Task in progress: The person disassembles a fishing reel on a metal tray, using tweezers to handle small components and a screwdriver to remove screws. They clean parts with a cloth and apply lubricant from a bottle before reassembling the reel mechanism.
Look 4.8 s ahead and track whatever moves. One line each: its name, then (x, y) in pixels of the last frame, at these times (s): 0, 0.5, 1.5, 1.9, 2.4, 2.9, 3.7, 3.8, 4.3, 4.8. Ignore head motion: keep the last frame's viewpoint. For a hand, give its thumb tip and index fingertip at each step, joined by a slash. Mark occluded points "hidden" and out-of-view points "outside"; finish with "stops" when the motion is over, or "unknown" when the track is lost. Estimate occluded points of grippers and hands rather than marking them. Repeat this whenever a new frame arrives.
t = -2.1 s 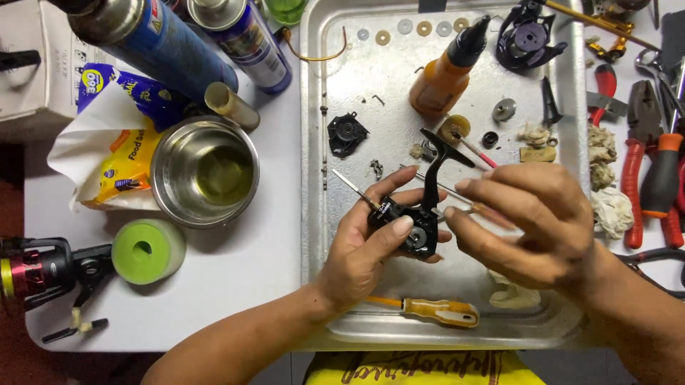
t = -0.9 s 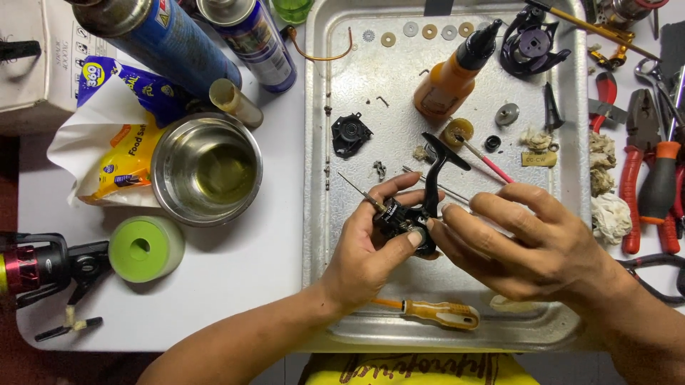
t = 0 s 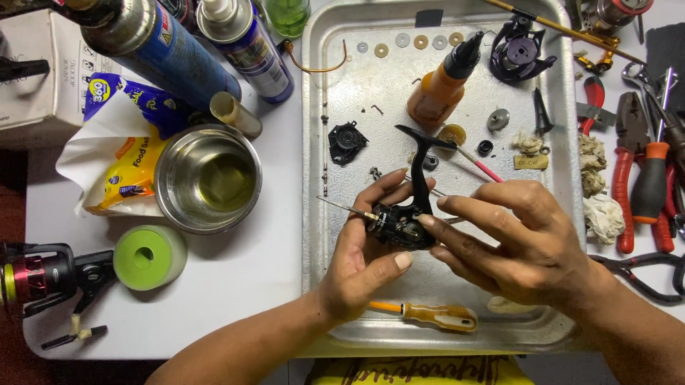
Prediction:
black fishing reel body: (404, 225) (403, 224) (402, 220) (403, 219) (405, 220) (408, 221) (407, 234) (405, 240) (416, 281) (415, 265)
crumpled white cloth: (512, 305) (512, 305) (512, 305) (512, 305) (512, 305) (512, 305) (518, 280) (515, 278) (423, 217) (449, 217)
left hand: (406, 259)/(404, 176) (405, 258)/(402, 175) (403, 269)/(394, 172) (403, 268)/(396, 170) (404, 270)/(397, 171) (404, 269)/(399, 169) (398, 246)/(400, 172) (395, 242)/(403, 177) (424, 266)/(444, 228) (414, 255)/(430, 220)
right hand: (435, 251)/(426, 222) (437, 259)/(427, 226) (432, 247)/(417, 222) (434, 244)/(419, 219) (435, 246)/(420, 220) (454, 231)/(441, 207) (524, 323)/(523, 281) (525, 317)/(523, 293) (453, 255)/(438, 242) (479, 249)/(473, 214)

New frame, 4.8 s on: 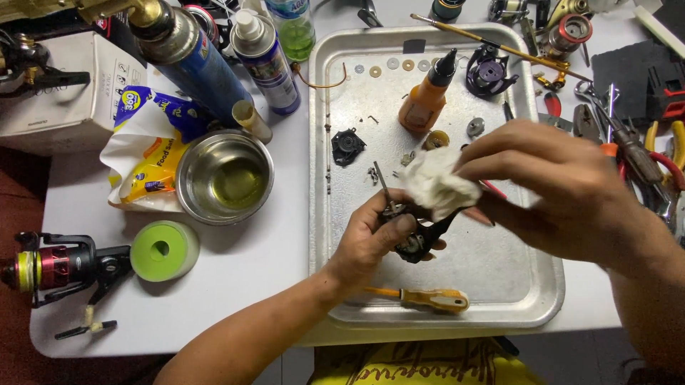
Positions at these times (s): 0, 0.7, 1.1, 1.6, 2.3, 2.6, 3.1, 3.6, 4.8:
black fishing reel body: (412, 235) (411, 209) (355, 171) (306, 147) (297, 155) (305, 154) (350, 185) (383, 209) (373, 196)
crumpled white cloth: (439, 183) (494, 289) stops
orange screwdriver: (413, 296) (413, 296) (413, 296) (413, 296) (413, 296) (413, 296) (413, 296) (413, 296) (418, 279)
left hand: (411, 222)/(423, 200) (386, 202)/(405, 159) (327, 161)/(329, 105) (273, 134)/(281, 97) (269, 131)/(288, 112) (279, 131)/(296, 115) (370, 169)/(372, 160) (409, 202)/(412, 197) (380, 182)/(386, 184)
right hand: (463, 204)/(457, 178) (497, 194)/(500, 172) (488, 155)/(494, 148) (429, 178)/(425, 160) (367, 115)/(366, 117) (361, 117)/(361, 116) (394, 164)/(388, 156) (422, 196)/(416, 205) (445, 294)/(451, 279)

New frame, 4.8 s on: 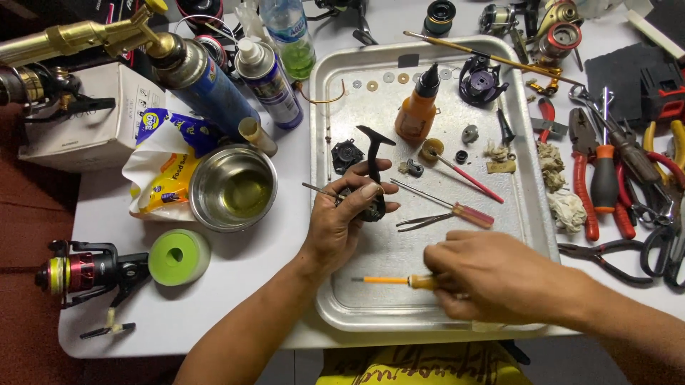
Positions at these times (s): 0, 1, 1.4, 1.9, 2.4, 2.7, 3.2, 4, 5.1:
black fishing reel body: (366, 201) (361, 193) (355, 190) (357, 192) (363, 193) (364, 197) (366, 197) stops
orange screwdriver: (417, 282) (454, 203) (454, 197) (453, 201) (449, 199) (444, 202) (443, 204) (444, 208) (442, 211)
left hand: (372, 188)/(379, 190) (376, 188)/(377, 187) (378, 187)/(379, 184) (379, 188)/(384, 182) (347, 175)/(370, 161) (348, 175)/(370, 157) (349, 178)/(372, 159) (376, 192)/(384, 159) (381, 190)/(381, 155)
right hand: (443, 297)/(448, 281) (470, 219)/(465, 191) (465, 210)/(464, 187) (467, 207)/(456, 199) (453, 216)/(456, 191) (447, 216)/(447, 194) (448, 214)/(445, 195) (449, 218)/(450, 196) (448, 224)/(454, 203)

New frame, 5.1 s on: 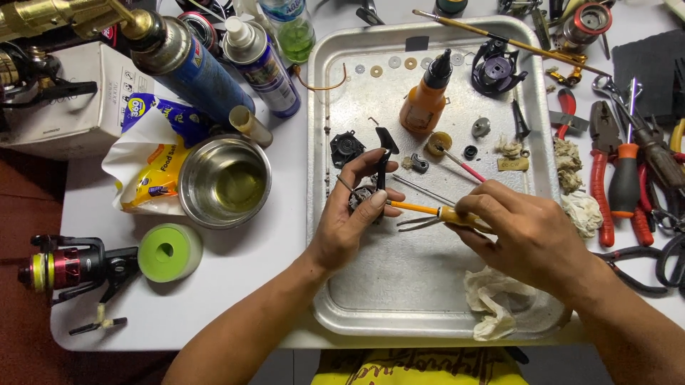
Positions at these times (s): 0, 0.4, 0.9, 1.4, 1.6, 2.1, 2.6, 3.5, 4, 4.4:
left hand: (382, 194)/(383, 153) (383, 194)/(384, 153) (383, 194)/(383, 152) (380, 191)/(388, 155) (377, 188)/(392, 158) (382, 190)/(392, 154) (384, 193)/(393, 154) (381, 189)/(389, 153) (387, 194)/(393, 155) (393, 201)/(399, 161)
right hand: (454, 229)/(461, 208) (447, 231)/(448, 204) (442, 230)/(454, 209) (442, 232)/(448, 207) (444, 234)/(446, 210) (436, 240)/(447, 212) (440, 230)/(451, 212) (447, 227)/(450, 212) (443, 243)/(446, 204) (443, 238)/(442, 222)

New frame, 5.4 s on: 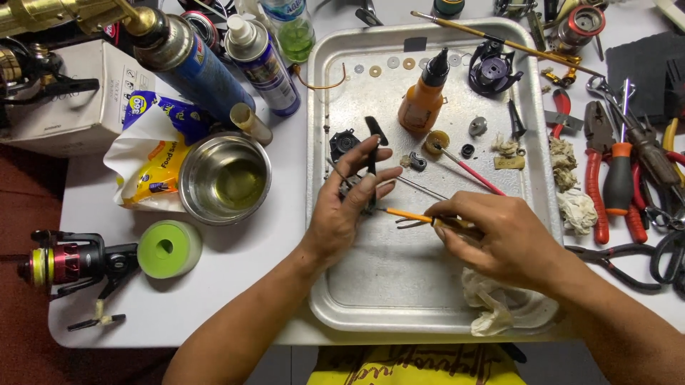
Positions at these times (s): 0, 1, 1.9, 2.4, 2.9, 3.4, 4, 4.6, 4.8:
black fishing reel body: (362, 190) (371, 193) (369, 193) (370, 189) (373, 192) stops
orange screwdriver: (439, 221) (409, 241) stops
small pink-handled brush: (474, 173) (472, 173) (500, 121) (456, 119) (487, 151) (436, 228) (425, 228) (425, 229) (428, 234)
left hand: (369, 178)/(375, 138) (335, 169)/(391, 152) (337, 169)/(383, 148) (339, 165)/(383, 146) (335, 168)/(386, 147) (346, 175)/(387, 146) stops
right hand: (441, 233)/(431, 217) (467, 184)/(477, 168) (491, 132)/(483, 124) (449, 133)/(450, 131) (475, 155)/(471, 148) (427, 229)/(421, 210) (421, 238)/(416, 220) (421, 234)/(417, 223) (425, 236)/(418, 225)

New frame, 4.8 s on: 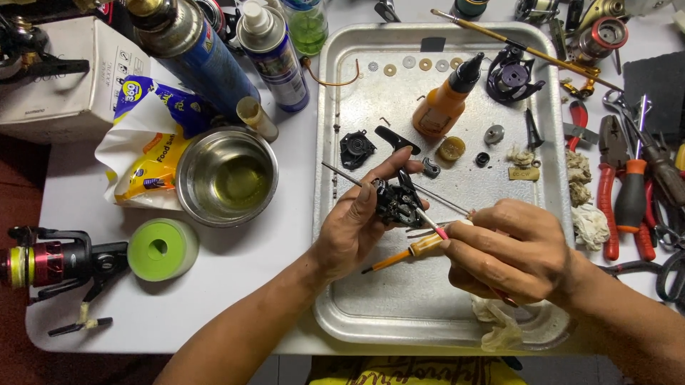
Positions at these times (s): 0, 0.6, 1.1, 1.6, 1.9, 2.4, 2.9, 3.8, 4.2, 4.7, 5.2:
small pink-handled brush: (463, 256) (468, 258) (472, 246) (463, 247) (464, 248) (466, 252) (469, 255) (458, 252) (460, 249) (466, 250) (499, 139)
right hand: (452, 254)/(445, 242) (455, 255)/(449, 244) (462, 241)/(456, 234) (447, 242)/(446, 232) (446, 242)/(447, 227) (443, 238)/(448, 229) (447, 244)/(458, 233) (439, 241)/(437, 229) (446, 240)/(443, 232) (458, 243)/(448, 234) (480, 140)/(482, 137)

